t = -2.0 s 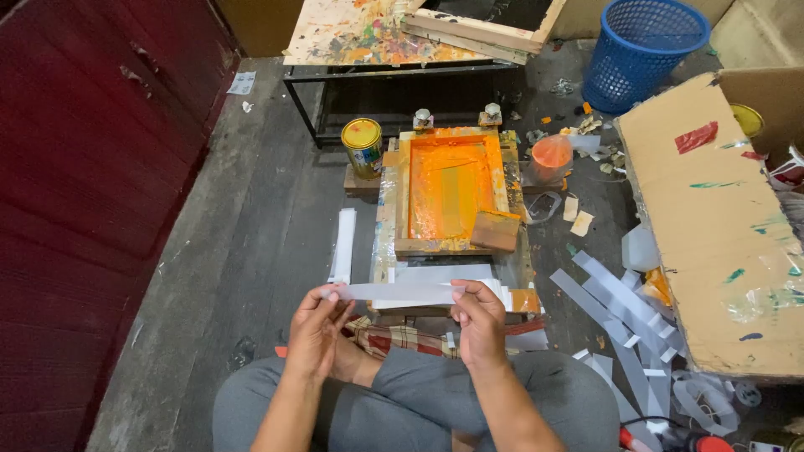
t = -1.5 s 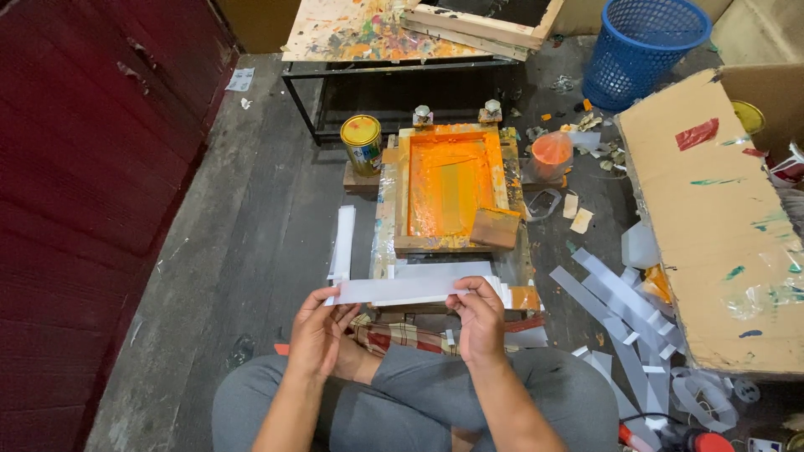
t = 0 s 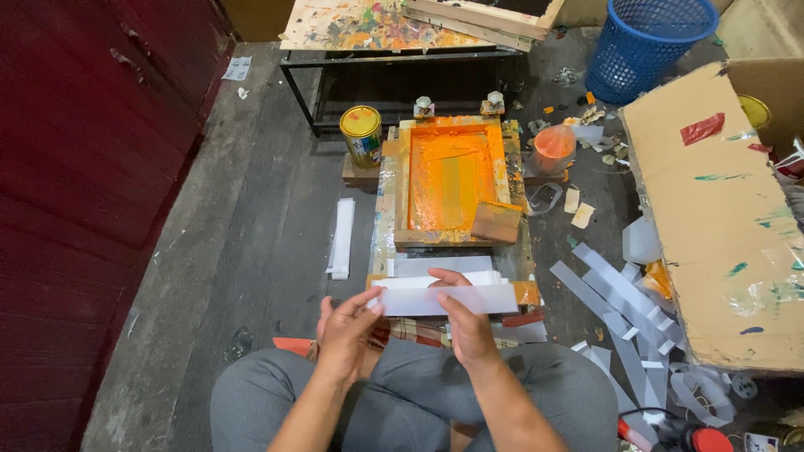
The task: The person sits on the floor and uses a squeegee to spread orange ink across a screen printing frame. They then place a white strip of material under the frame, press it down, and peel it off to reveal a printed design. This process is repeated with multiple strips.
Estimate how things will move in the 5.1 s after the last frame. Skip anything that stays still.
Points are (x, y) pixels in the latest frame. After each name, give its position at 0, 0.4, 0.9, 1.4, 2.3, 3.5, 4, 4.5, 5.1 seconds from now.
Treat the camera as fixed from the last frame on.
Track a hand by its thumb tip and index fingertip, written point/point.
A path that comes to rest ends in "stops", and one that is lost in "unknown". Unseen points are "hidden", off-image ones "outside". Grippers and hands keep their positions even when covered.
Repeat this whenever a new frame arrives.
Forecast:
translucent white strip: (443, 300) (463, 309) (443, 306) (390, 304) (362, 310) (370, 302) (368, 323) (402, 332) (418, 331)
left hand: (380, 308)/(376, 288) (411, 329)/(413, 298) (372, 297)/(379, 298) (316, 293)/(328, 298) (377, 301)/(369, 277) (331, 295)/(334, 282) (329, 321)/(335, 302) (361, 375)/(365, 351) (410, 358)/(423, 329)
right hand: (440, 292)/(432, 272) (419, 305)/(410, 293) (426, 300)/(417, 297) (426, 299)/(418, 293) (418, 307)/(406, 290) (432, 298)/(430, 276) (403, 323)/(403, 327) (428, 301)/(431, 307) (475, 244)/(482, 206)

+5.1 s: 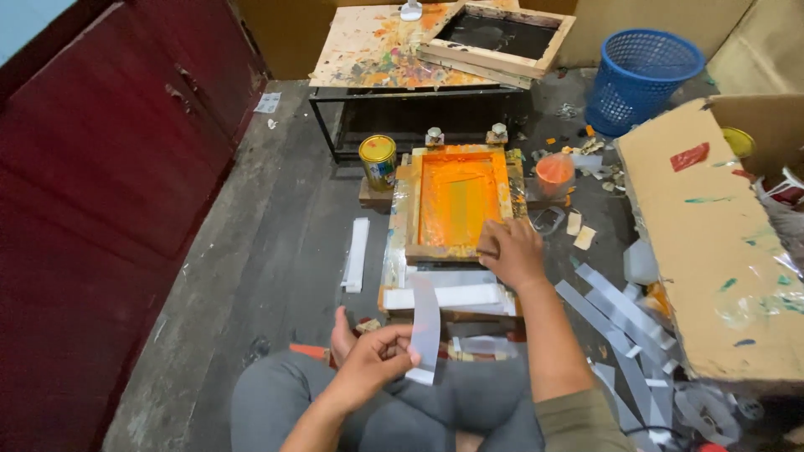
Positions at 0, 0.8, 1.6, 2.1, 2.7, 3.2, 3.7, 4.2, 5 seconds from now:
translucent white strip: (426, 326) (456, 274) (464, 234) (465, 234) hidden hidden hidden hidden hidden
wooden squeegee: (495, 237) (505, 193) (505, 188) (505, 190) (499, 235) (499, 239) (499, 243) (499, 248) (462, 194)
wooden screen printing frame with orange ink: (461, 201) (459, 173) (460, 172) (460, 173) (462, 198) stops
left hand: (419, 351)/(431, 328) (451, 292)/(453, 274) (474, 269)/(465, 254) (468, 271)/(456, 249) (388, 313)/(386, 291) (405, 313)/(398, 280) (403, 311)/(390, 273) (400, 315)/(385, 276) (403, 302)/(388, 266)
right hand: (481, 258)/(487, 224) (491, 213)/(499, 190) (489, 209)/(500, 183) (488, 213)/(499, 188) (485, 257)/(488, 223) (483, 260)/(485, 225) (487, 259)/(482, 228) (487, 261)/(480, 238) (458, 203)/(450, 200)

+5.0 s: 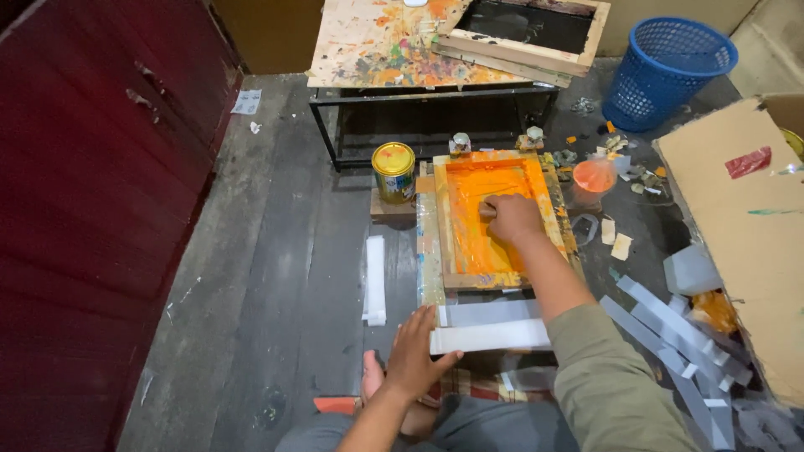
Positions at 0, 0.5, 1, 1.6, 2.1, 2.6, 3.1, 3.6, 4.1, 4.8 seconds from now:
wooden squeegee: (499, 210) (513, 272) (509, 213) (500, 246) (514, 268) (496, 209) (501, 249) (508, 273) (495, 219) (509, 271)
left hand: (459, 352)/(432, 307) (461, 378)/(434, 327) (454, 347)/(426, 303) (449, 347)/(426, 305) (457, 363)/(431, 319) (452, 328)/(427, 288) (448, 340)/(425, 299) (456, 356)/(430, 314) (455, 334)/(433, 296) (453, 358)/(429, 316)
right hand: (505, 226)/(494, 221) (509, 286)/(494, 269) (508, 220)/(495, 212) (499, 264)/(485, 238) (512, 275)/(499, 263) (485, 206)/(492, 217) (501, 261)/(494, 258) (505, 285)/(493, 270) (483, 223)/(484, 214) (501, 284)/(493, 269)

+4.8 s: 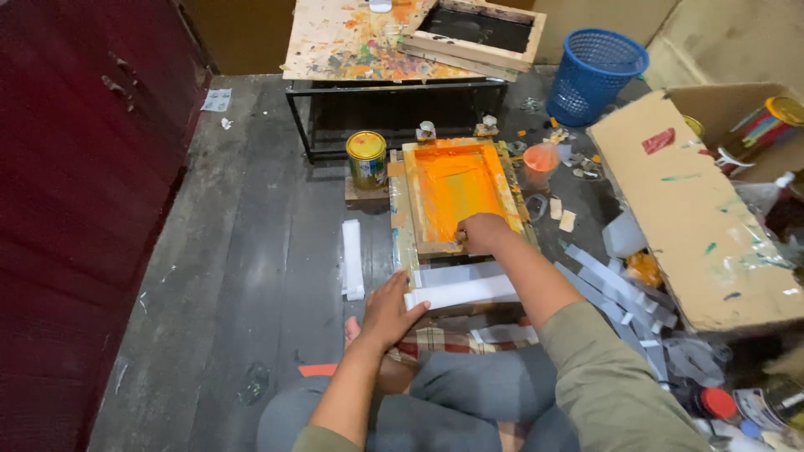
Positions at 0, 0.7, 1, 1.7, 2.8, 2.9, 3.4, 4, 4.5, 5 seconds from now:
wooden squeegee: (474, 234) (468, 188) (465, 192) (485, 229) (467, 212) (472, 224) (477, 217) (467, 197) (482, 236) (474, 199)
left hand: (430, 303)/(406, 273) (427, 283)/(403, 256) (427, 278)/(405, 254) (429, 298)/(406, 269) (429, 290)/(405, 263) (428, 291)/(405, 265) (430, 291)/(406, 263) (430, 282)/(410, 257) (433, 294)/(409, 266) (433, 282)/(409, 257)
right hand: (467, 244)/(460, 233) (465, 194)/(458, 193) (453, 192)/(457, 195) (484, 234)/(471, 235) (459, 224)/(456, 214) (468, 230)/(456, 221) (474, 221)/(465, 227) (456, 200)/(460, 202) (477, 241)/(471, 240) (469, 205)/(462, 202)

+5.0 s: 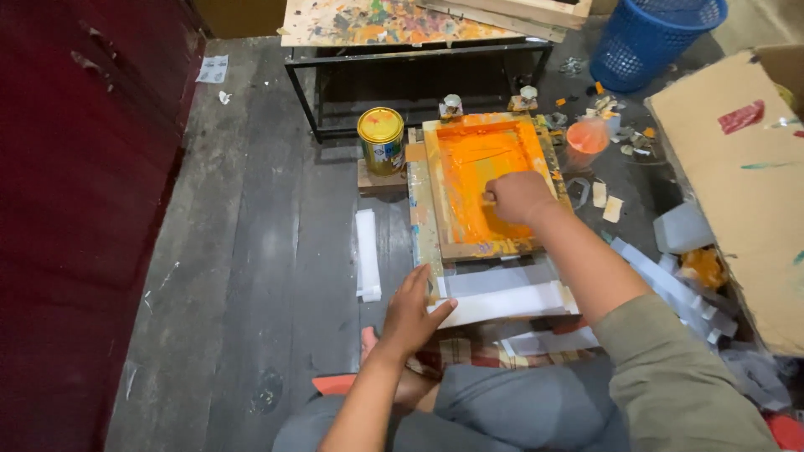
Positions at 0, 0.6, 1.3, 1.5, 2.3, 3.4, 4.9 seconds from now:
wooden squeegee: (506, 196) (506, 226) (579, 235) (565, 230) (564, 224) (561, 221) (575, 198)
wooden screen printing frame with orange ink: (491, 183) (491, 183) (491, 183) (491, 183) (491, 183) (491, 183) (502, 168)
left hand: (457, 301)/(429, 267) (456, 298)/(429, 265) (459, 323)/(426, 283) (458, 323)/(429, 280) (464, 322)/(442, 290) (467, 324)/(446, 290) (512, 266)/(508, 263)
right hand: (500, 203)/(491, 198) (499, 242)/(494, 229) (586, 257)/(576, 218) (572, 253)/(557, 217) (544, 251)/(545, 216) (537, 255)/(544, 218) (551, 231)/(584, 193)

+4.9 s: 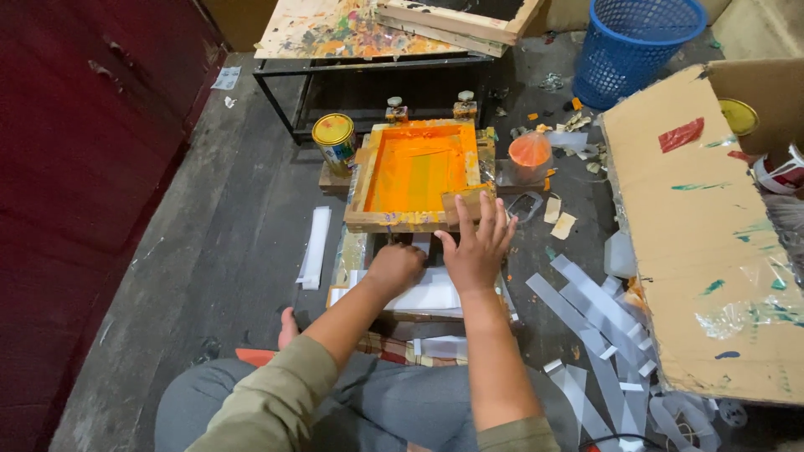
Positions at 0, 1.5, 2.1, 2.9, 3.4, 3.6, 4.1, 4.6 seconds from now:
translucent white strip: (421, 245) (345, 334) (356, 308) (383, 316) (376, 313) (376, 312) (352, 298) (334, 291)
wooden squeegee: (469, 205) (463, 238) stops
wooden screen printing frame with orange ink: (418, 173) (416, 191) stops
left hand: (419, 268)/(416, 264) (279, 334)/(280, 325) (291, 315)/(294, 303) (320, 321)/(321, 316) (318, 321)/(321, 314) (312, 316)/(314, 302) (290, 298)/(289, 290) (271, 290)/(270, 282)
right hand: (438, 233)/(458, 198) (391, 338)/(384, 335) (379, 307)/(374, 290) (324, 315)/(320, 308) (332, 315)/(327, 307) (345, 307)/(340, 299) (372, 294)/(371, 281) (382, 288)/(378, 274)

